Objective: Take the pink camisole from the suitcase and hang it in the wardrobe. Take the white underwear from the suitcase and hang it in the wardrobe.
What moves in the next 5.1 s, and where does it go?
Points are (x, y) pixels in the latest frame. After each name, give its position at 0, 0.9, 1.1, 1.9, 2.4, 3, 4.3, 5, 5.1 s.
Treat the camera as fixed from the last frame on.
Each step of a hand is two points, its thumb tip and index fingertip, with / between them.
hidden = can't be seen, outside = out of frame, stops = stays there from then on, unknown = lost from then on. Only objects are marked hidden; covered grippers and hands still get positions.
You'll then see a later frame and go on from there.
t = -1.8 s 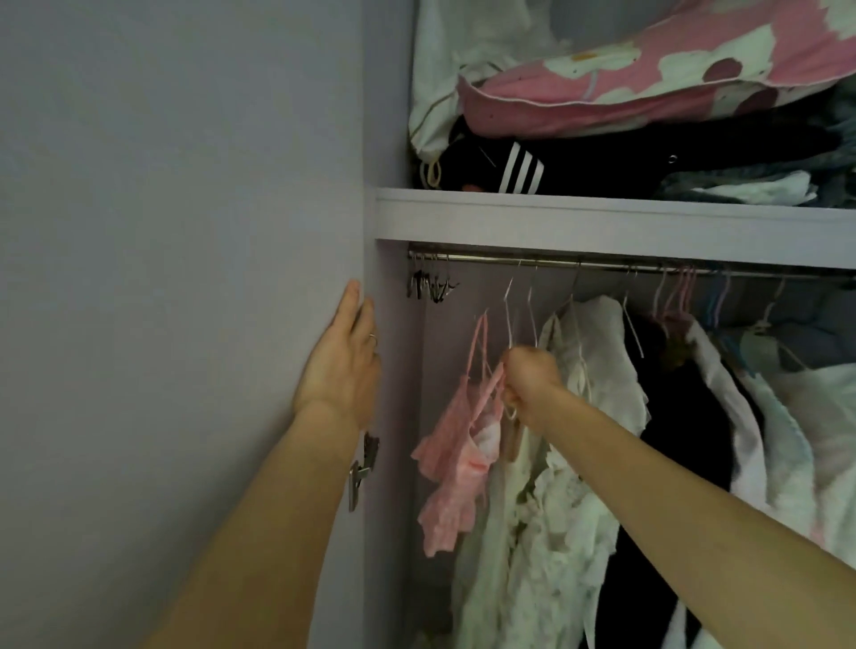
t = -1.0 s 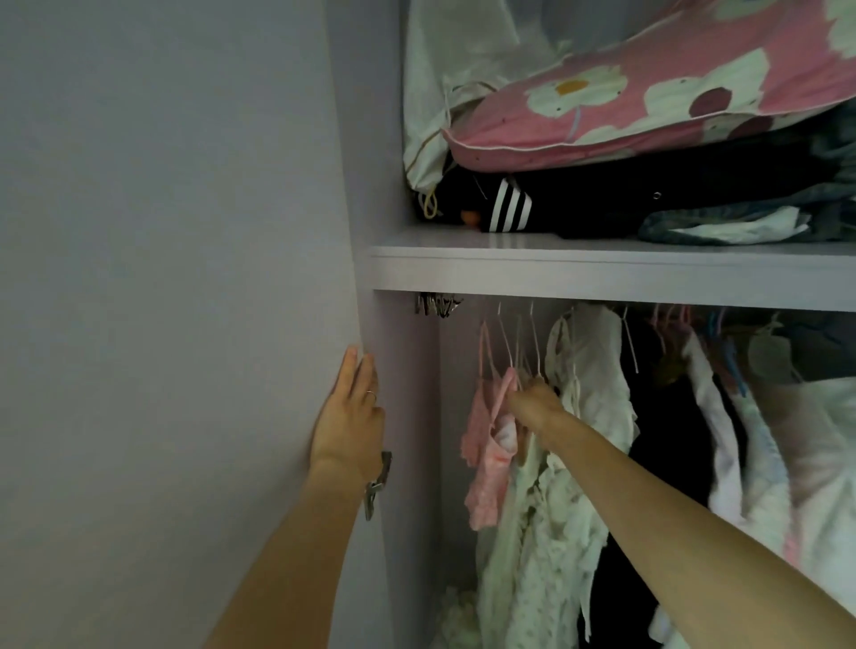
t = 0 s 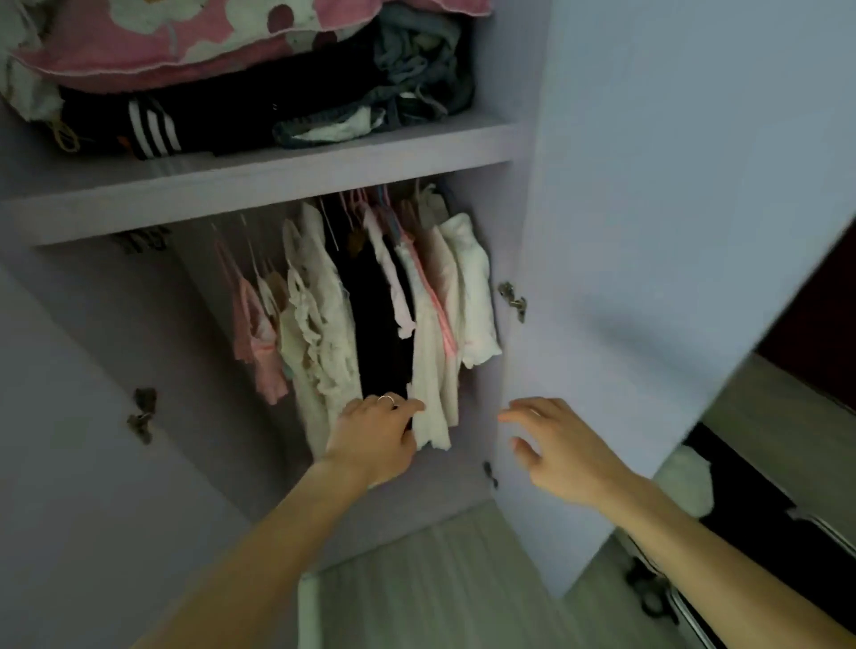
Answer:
white bra top with drawstrings: (685, 479) (685, 479) (685, 479) (685, 479) (690, 480) (764, 408) (679, 630) outside (378, 621)
left hand: (412, 427)/(423, 397) (798, 466)/(792, 461) (795, 425)/(786, 420) (699, 478)/(695, 467) (667, 506)/(664, 500) (772, 373)/(767, 379) outside/(648, 638) (342, 529)/(329, 527) (331, 505)/(308, 505)
right hand: (515, 434)/(497, 409) outside outside (754, 486)/(758, 484) (712, 538)/(716, 540) (817, 460)/(827, 457) (639, 548)/(626, 563) (423, 536)/(424, 531) (418, 516)/(421, 525)

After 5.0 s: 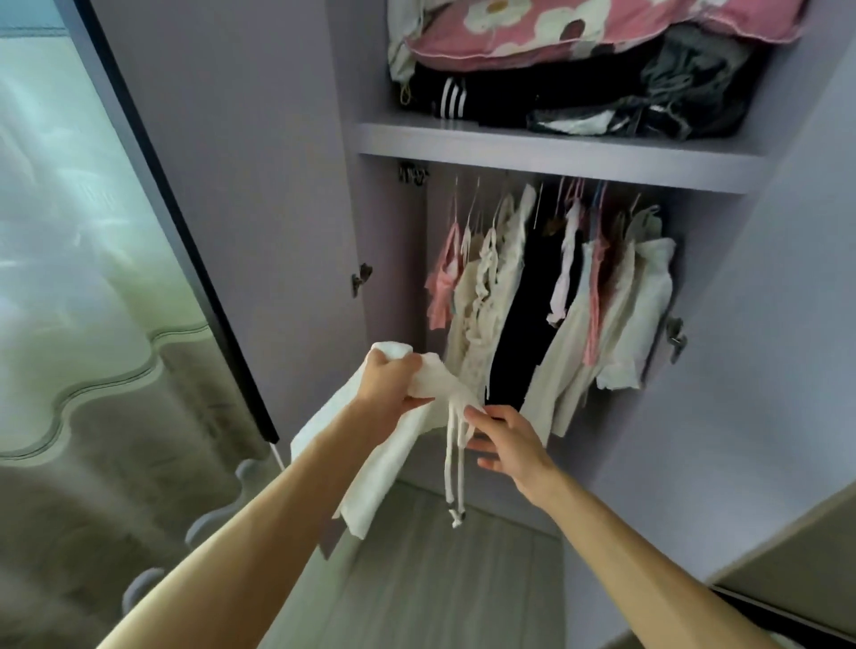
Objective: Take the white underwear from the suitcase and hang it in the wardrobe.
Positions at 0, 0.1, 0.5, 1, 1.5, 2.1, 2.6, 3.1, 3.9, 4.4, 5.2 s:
white bra top with drawstrings: (395, 428) (410, 422) (454, 371) (489, 378) (488, 359) (458, 365) (508, 354) (468, 372) (452, 338) (371, 290) (379, 280)
left hand: (420, 360)/(415, 356) (422, 346)/(411, 342) (424, 329)/(408, 331) (458, 343)/(459, 339) (482, 249)/(477, 264) (449, 312)/(450, 315) (483, 306)/(478, 307) (500, 293)/(497, 301) (441, 233)/(439, 225) (380, 204)/(385, 180) (379, 197)/(372, 168)
right hand: (464, 410)/(468, 416) (469, 399)/(467, 408) (512, 321)/(501, 333) (493, 282)/(491, 292) (489, 294)/(480, 284) (479, 271)/(474, 276) (476, 273)/(486, 278) (491, 275)/(498, 274) (458, 259)/(461, 257) (421, 208)/(425, 204) (425, 170)/(430, 168)

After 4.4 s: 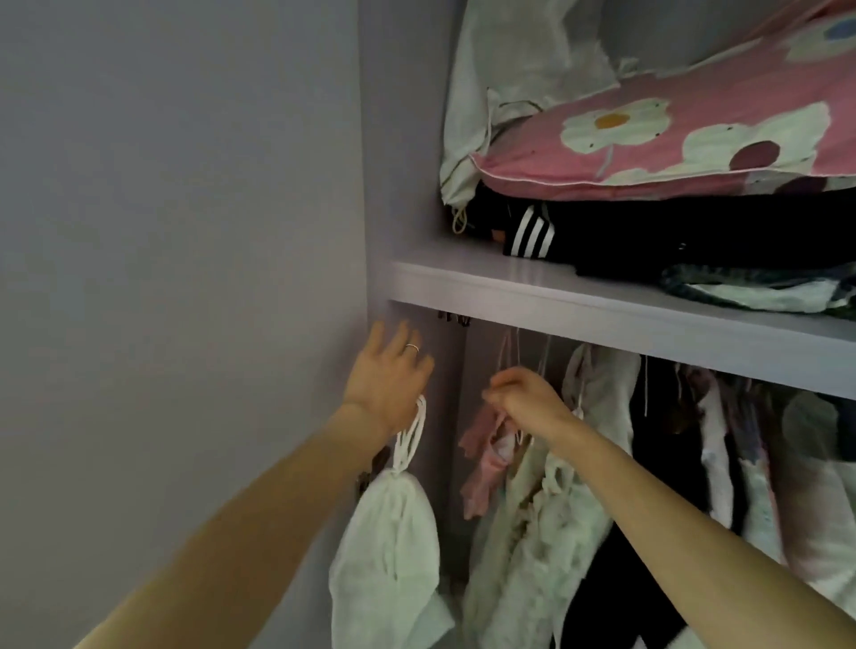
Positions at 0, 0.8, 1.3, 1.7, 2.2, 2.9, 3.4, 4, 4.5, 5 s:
white bra top with drawstrings: (388, 555) (402, 484) (404, 495) (436, 607) outside outside outside outside outside outside
metal hook clip with black tip: hidden (469, 315) (476, 344) (531, 478) (636, 620) outside (743, 648) (723, 608) (694, 584) (728, 597)
left hand: (415, 386)/(426, 346) (412, 358)/(406, 316) (401, 396)/(394, 382) (454, 483)/(456, 463) (635, 602)/(612, 640) outside (708, 537)/(687, 599) (675, 541)/(656, 561) (652, 580)/(642, 584) (673, 567)/(652, 592)
right hand: (481, 392)/(485, 383) (475, 308)/(480, 303) (480, 354)/(469, 347) (533, 484)/(524, 470) outside/(641, 587) outside (736, 644)/(710, 644) (740, 622)/(700, 612) (732, 608)/(680, 597) (764, 620)/(747, 610)

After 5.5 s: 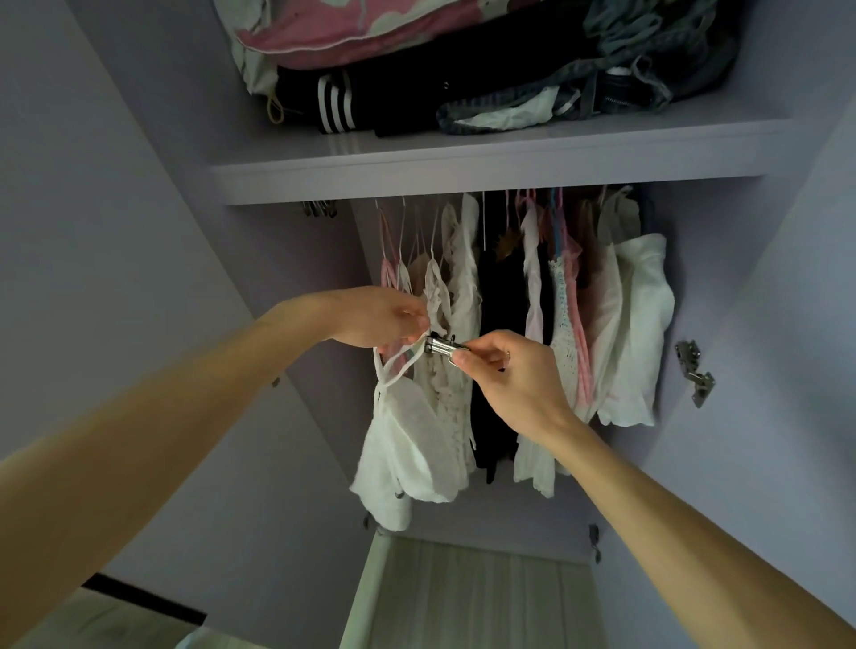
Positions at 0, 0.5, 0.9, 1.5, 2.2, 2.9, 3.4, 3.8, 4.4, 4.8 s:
white bra top with drawstrings: (404, 448) (455, 471) (412, 455) (449, 482) (449, 431) (405, 449) (362, 397) (315, 359) (362, 313) (365, 283)
metal hook clip with black tip: (443, 347) (453, 344) (447, 347) (427, 350) (436, 330) (411, 306) (322, 286) (299, 244) hidden hidden
left hand: (428, 321)/(415, 340) (428, 336)/(430, 344) (427, 326)/(419, 340) (427, 333)/(418, 345) (443, 351)/(447, 339) (416, 317)/(409, 307) (323, 294)/(322, 321) (299, 249)/(309, 270) (334, 205)/(341, 218) (350, 210)/(353, 216)
right hand: (458, 352)/(458, 350) (462, 352)/(468, 351) (458, 351)/(464, 352) (435, 348)/(441, 354) (425, 298)/(434, 311) (398, 257)/(402, 279) (371, 222)/(377, 244) (336, 166)/(343, 136) (330, 177)/(330, 123) (334, 175)/(340, 126)

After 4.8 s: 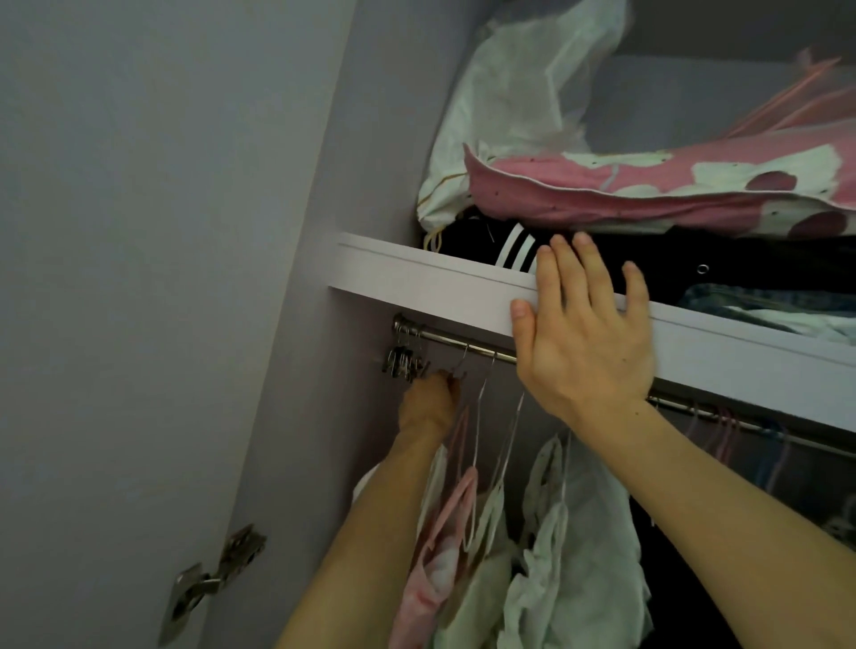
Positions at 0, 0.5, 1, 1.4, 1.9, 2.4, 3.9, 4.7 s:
white bra top with drawstrings: (425, 492) (388, 574) (397, 533) stops
left hand: (453, 381)/(447, 392) (464, 416)/(463, 402) (635, 350)/(615, 316) unknown
right hand: (526, 298)/(557, 250) (536, 288)/(544, 250) outside unknown

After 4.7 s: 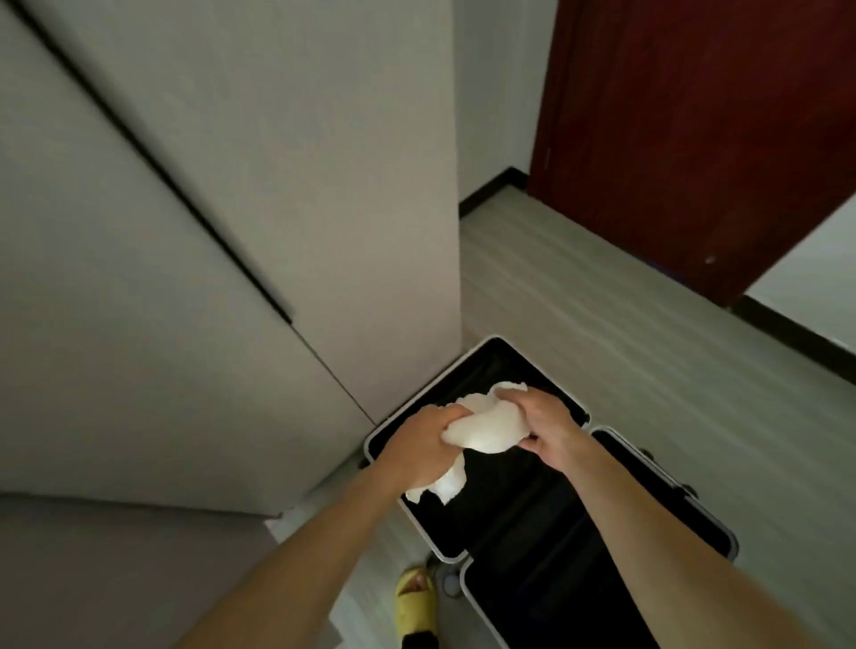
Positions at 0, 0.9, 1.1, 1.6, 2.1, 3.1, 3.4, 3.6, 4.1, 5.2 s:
white lace halter bra: (479, 431) outside outside hidden hidden hidden hidden hidden outside hidden
left hand: (457, 442)/(476, 425) outside unknown

